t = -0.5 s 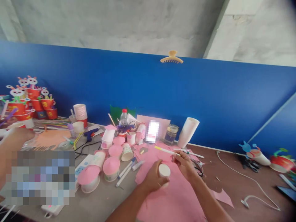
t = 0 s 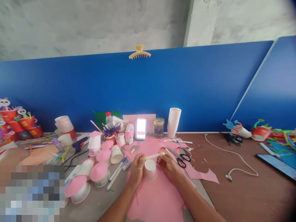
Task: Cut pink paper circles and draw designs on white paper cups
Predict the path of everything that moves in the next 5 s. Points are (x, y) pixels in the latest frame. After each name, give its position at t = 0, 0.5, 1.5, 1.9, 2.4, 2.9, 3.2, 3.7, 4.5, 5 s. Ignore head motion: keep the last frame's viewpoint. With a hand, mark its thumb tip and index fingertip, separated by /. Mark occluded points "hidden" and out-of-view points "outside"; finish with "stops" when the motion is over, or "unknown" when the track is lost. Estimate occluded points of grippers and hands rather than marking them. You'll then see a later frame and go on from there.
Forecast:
white paper cup: (150, 170) (150, 170) (150, 170) (150, 170) (150, 170) (150, 170) (150, 170) (150, 170) (154, 160) (151, 160)
white marker with yellow end: (155, 156) (157, 157) (157, 157) (156, 156) (157, 157) (157, 157) (160, 153) (168, 149) (165, 153) (164, 158)
left hand: (145, 157)/(145, 156) (146, 158)/(147, 159) (145, 158)/(145, 166) (147, 160)/(148, 161) (149, 162)/(150, 161) (151, 164)/(150, 166) (147, 161)/(146, 160) (154, 176)/(152, 157) (149, 161)/(155, 162) (147, 159)/(152, 156)
right hand: (160, 154)/(160, 155) (155, 156)/(152, 156) (156, 155)/(154, 157) (157, 154)/(154, 156) (154, 156)/(152, 158) (154, 155)/(153, 160) (161, 151)/(160, 154) (168, 148)/(166, 147) (164, 153)/(161, 147) (162, 159)/(158, 153)

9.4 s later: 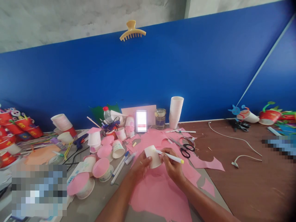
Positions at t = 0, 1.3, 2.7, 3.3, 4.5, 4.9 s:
white marker with yellow end: (171, 157) (172, 156) (174, 153) (165, 153) (168, 162) (167, 162)
left hand: (152, 157)/(157, 150) (153, 158)/(157, 150) (152, 157)/(156, 149) (149, 151)/(153, 147) (158, 161)/(157, 152) (158, 161)/(157, 152)
right hand: (163, 153)/(161, 154) (164, 152)/(162, 152) (167, 147)/(165, 143) (158, 154)/(159, 147) (161, 158)/(159, 155) (160, 158)/(159, 154)

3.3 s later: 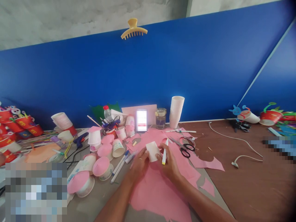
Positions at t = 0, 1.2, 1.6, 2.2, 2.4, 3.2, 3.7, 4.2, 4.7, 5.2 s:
white marker with yellow end: (165, 152) (168, 162) (167, 161) (168, 162) (168, 161) (170, 158) (167, 162) (167, 161) stops
left hand: (149, 150)/(153, 146) (158, 160)/(157, 151) (158, 160)/(157, 151) (158, 160)/(157, 151) (157, 160)/(156, 150) (155, 159)/(156, 148) stops
right hand: (158, 154)/(159, 146) (161, 157)/(159, 154) stops

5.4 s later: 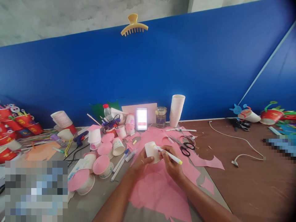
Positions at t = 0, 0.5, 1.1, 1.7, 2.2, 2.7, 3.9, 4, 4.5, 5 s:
white paper cup: (152, 152) (152, 151) (151, 150) (154, 148) (152, 148) (153, 148) (147, 148) (147, 148) (150, 147) (150, 148)
white marker with yellow end: (170, 155) (169, 157) (164, 152) (164, 152) (164, 154) (163, 154) (154, 173) (155, 172) (165, 164) (164, 165)
right hand: (163, 151)/(161, 150) (162, 152)/(160, 151) (159, 150)/(158, 144) (157, 153)/(160, 144) (157, 155)/(158, 147) (157, 155)/(157, 148) (150, 173)/(142, 168) (152, 171)/(144, 164) (159, 162)/(155, 151) (158, 160)/(155, 152)

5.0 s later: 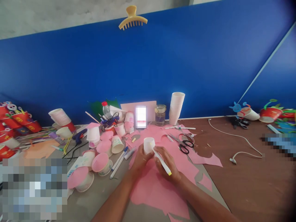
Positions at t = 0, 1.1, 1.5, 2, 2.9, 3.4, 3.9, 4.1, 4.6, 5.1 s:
right hand: (157, 158)/(154, 149) (157, 157)/(152, 150) (156, 156)/(152, 150) (158, 156)/(153, 150) (160, 152)/(157, 148) (158, 157)/(154, 151) (157, 156)/(153, 151) (159, 154)/(155, 150) (157, 156)/(153, 151) (159, 153)/(156, 149)

